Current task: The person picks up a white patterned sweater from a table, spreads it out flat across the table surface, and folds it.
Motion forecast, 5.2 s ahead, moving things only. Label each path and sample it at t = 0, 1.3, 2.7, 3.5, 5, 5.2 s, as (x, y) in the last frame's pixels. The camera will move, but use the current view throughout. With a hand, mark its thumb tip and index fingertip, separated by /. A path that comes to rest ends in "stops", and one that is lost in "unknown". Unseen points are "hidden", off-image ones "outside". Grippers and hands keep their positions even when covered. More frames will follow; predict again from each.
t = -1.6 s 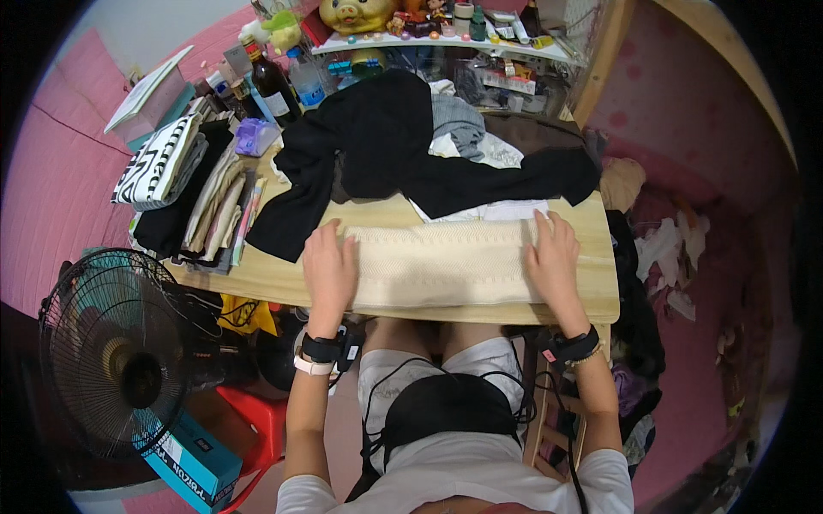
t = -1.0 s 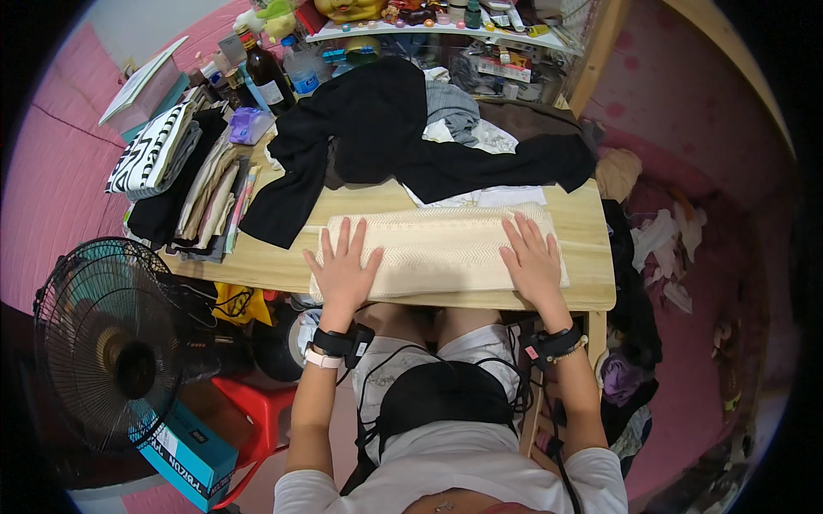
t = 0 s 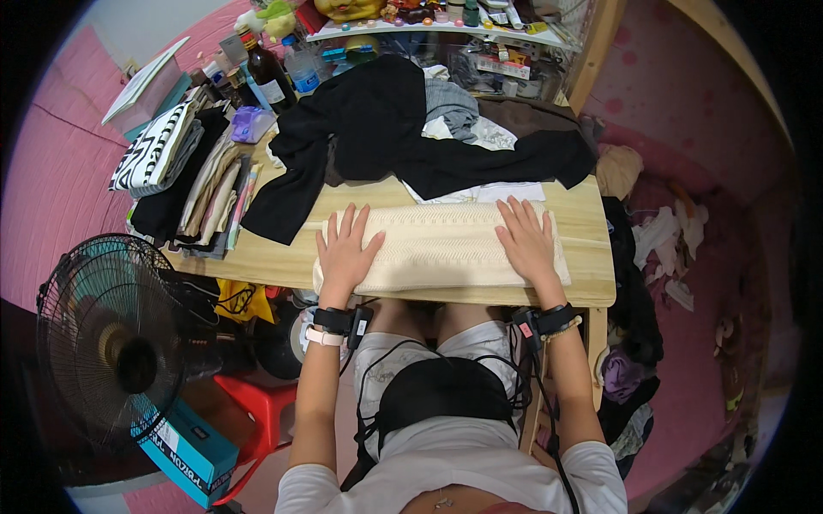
left hand: (380, 236)/(364, 207) (368, 244)/(352, 213) (376, 249)/(358, 221) (406, 235)/(392, 207) (368, 253)/(342, 226) (367, 252)/(341, 226)
right hand: (500, 230)/(503, 203) (521, 241)/(528, 213) (503, 251)/(502, 225) (484, 239)/(486, 214) (532, 252)/(537, 224) (535, 250)/(543, 222)

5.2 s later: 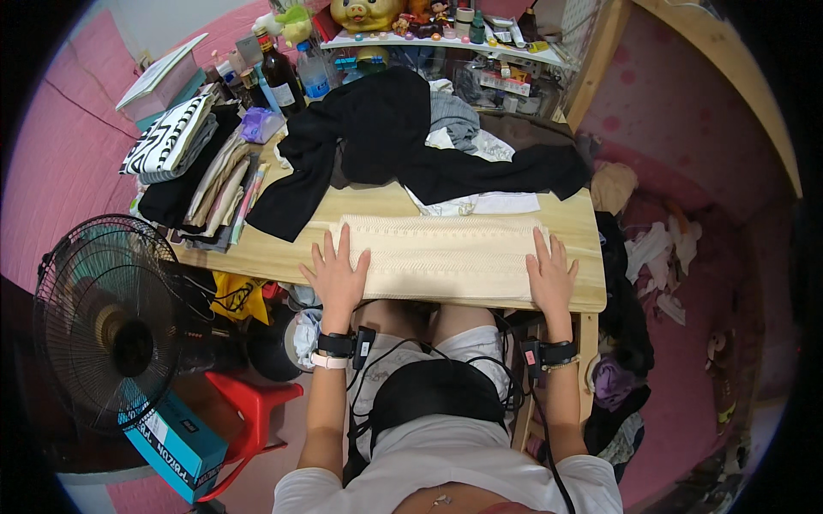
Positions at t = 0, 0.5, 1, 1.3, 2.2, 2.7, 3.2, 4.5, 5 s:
left hand: (367, 254)/(343, 228) (408, 246)/(395, 216) (378, 241)/(361, 216) unknown
right hand: (529, 258)/(537, 232) (489, 243)/(494, 217) (515, 242)/(522, 220) (516, 242)/(524, 219) (465, 258)/(467, 230) (522, 260)/(528, 232) (469, 247)/(476, 220) (523, 241)/(527, 218) (442, 269)/(443, 241)

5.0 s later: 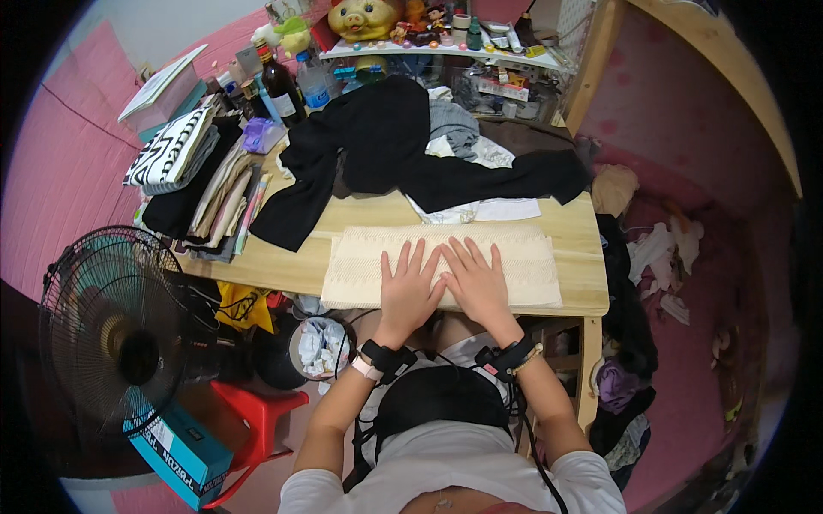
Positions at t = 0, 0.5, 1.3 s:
left hand: (442, 279)/(437, 247) (380, 273)/(368, 243) (427, 258)/(418, 230)
right hand: (445, 276)/(446, 247) (516, 268)/(514, 242) (456, 258)/(458, 232)

